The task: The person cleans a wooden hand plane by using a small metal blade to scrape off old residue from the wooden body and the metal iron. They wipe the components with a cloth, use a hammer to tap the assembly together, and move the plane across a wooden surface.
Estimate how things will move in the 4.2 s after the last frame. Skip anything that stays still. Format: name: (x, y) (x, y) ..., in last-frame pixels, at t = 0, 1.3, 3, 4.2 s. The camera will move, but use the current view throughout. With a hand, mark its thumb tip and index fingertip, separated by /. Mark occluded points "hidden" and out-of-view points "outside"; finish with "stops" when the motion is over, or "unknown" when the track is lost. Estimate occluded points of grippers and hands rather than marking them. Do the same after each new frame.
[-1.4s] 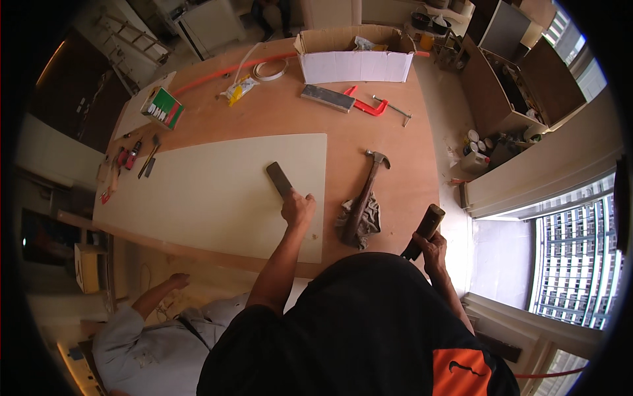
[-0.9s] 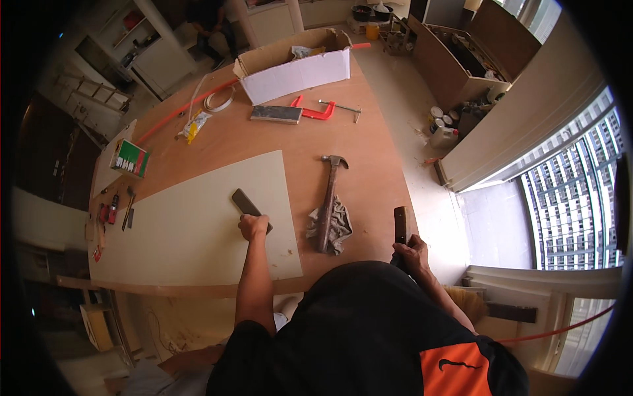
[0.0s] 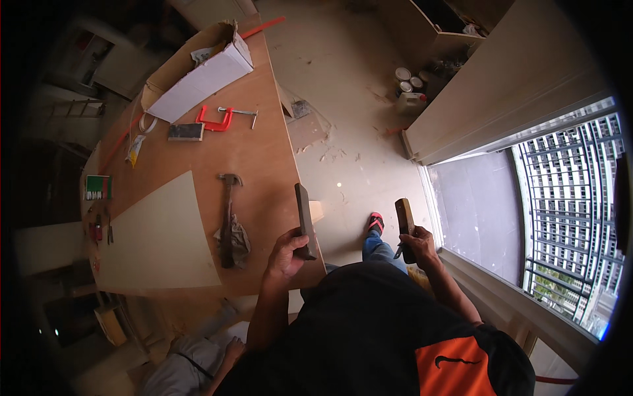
dark flat rectangular block: (305, 222) (323, 2) outside outside
wooden hand plane: (405, 230) (403, 63) outside hidden
left hand: (305, 235)/(312, 229) (327, 16)/(330, 19) outside outside
right hand: (401, 233)/(404, 230) (398, 62)/(399, 65) outside outside

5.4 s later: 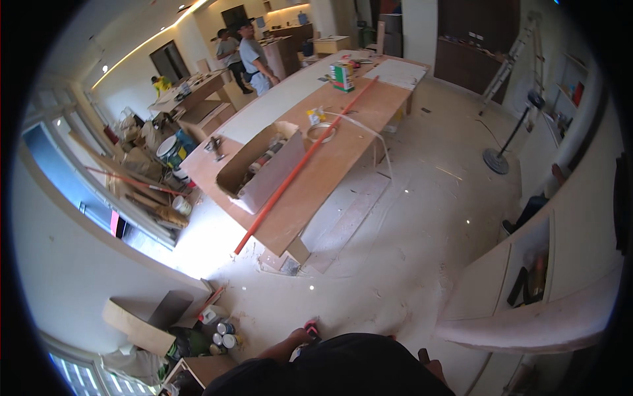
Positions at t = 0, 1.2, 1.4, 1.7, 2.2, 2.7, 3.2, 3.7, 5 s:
wooden hand plane: (425, 359) (178, 220) (168, 215) (167, 199) (166, 193) (174, 175) (180, 163) (212, 136) (267, 89)
claw hammer with wooden handle: (215, 148) (215, 148) (215, 148) (215, 148) (215, 148) (216, 150) (204, 162) (212, 131) (305, 77)
left hand: (314, 340)/(307, 340) (186, 242)/(175, 224) (174, 226)/(166, 215) (167, 205)/(168, 200) (166, 190)/(170, 194) (155, 213)/(155, 212) (181, 164)/(183, 164) (211, 136)/(214, 137) (268, 89)/(268, 91)
right hand: (419, 366)/(425, 367) (177, 222)/(178, 220) (167, 216)/(168, 216) (164, 201)/(169, 203) (214, 162)/(220, 156) (221, 157)/(226, 154) (210, 168)/(208, 172) (218, 136)/(218, 140) (308, 81)/(311, 82)

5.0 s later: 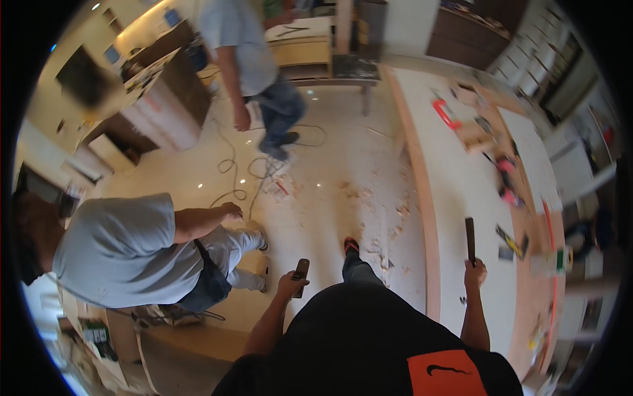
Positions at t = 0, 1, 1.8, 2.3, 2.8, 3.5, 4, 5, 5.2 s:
wooden hand plane: (300, 277) (232, 205) (193, 140) (180, 114) (193, 83) (224, 48) (241, 31) (267, 8) (266, 10)
claw hammer with wooden handle: (471, 259) (302, 122) (227, 61) (224, 58) (224, 26) outside outside outside (316, 5)
left hand: (307, 280)/(300, 276) (236, 201)/(232, 206) (210, 159)/(207, 168) (184, 111)/(183, 115) (195, 81)/(194, 84) (217, 51)/(217, 53) (241, 31)/(241, 32) (268, 8)/(268, 9) (268, 9)/(268, 11)
right hand: (467, 258)/(473, 256) (320, 145)/(326, 144) (239, 76)/(243, 76) (233, 75)/(239, 75) (229, 40)/(234, 41) outside (272, 0)/(275, 2) (313, 10)/(318, 10) (314, 15)/(321, 15)

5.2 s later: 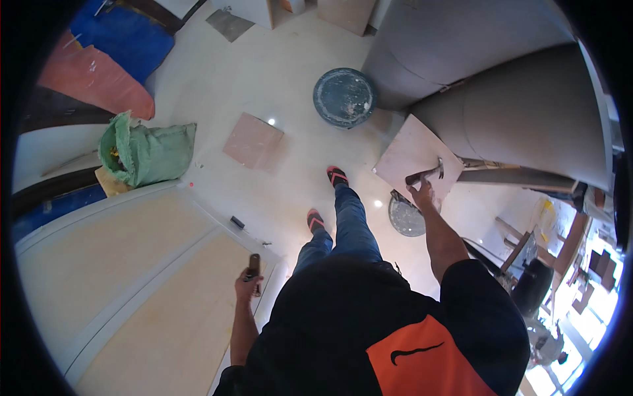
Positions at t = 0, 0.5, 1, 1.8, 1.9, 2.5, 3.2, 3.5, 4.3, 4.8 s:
wooden hand plane: (253, 274) (290, 288) (283, 288) (269, 249) (266, 247) (263, 231) (263, 232) (232, 255) (218, 230) (218, 219)
claw hammer with wooden handle: (424, 175) hidden hidden hidden hidden hidden hidden (402, 176) stops
left hand: (261, 276)/(250, 265) (292, 287)/(287, 282) (283, 282)/(281, 281) (260, 252)/(275, 249) (257, 251)/(272, 247) (253, 228)/(261, 231) (254, 230)/(262, 235) (229, 264)/(230, 256) (241, 206)/(258, 212) (247, 202)/(261, 208)
right hand: (406, 184)/(420, 171) (350, 167)/(355, 154) (178, 227)/(173, 219) (95, 324)/(89, 328) (96, 324)/(90, 328) (104, 322)/(104, 326) (110, 322)/(108, 324) (171, 285)/(175, 279) (216, 232)/(214, 227) (217, 220)/(215, 218)

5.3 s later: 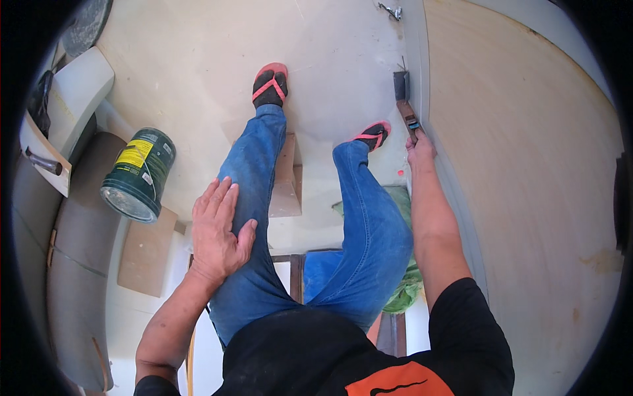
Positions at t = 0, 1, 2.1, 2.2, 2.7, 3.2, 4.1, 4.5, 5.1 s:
wooden hand plane: (411, 123) (411, 141) (330, 369) (297, 347) (175, 278) (214, 278) (202, 269) (190, 231) (187, 234)
right hand: (416, 125)/(416, 129) (415, 142)/(411, 148) (361, 392)/(357, 369) (412, 378)/(409, 355) outside unknown

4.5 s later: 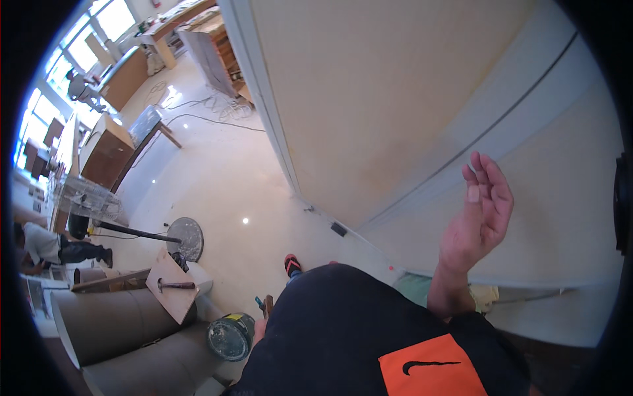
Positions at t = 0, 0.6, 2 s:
right hand: (476, 187)/(493, 161) (455, 182)/(473, 157) (444, 188)/(470, 155)

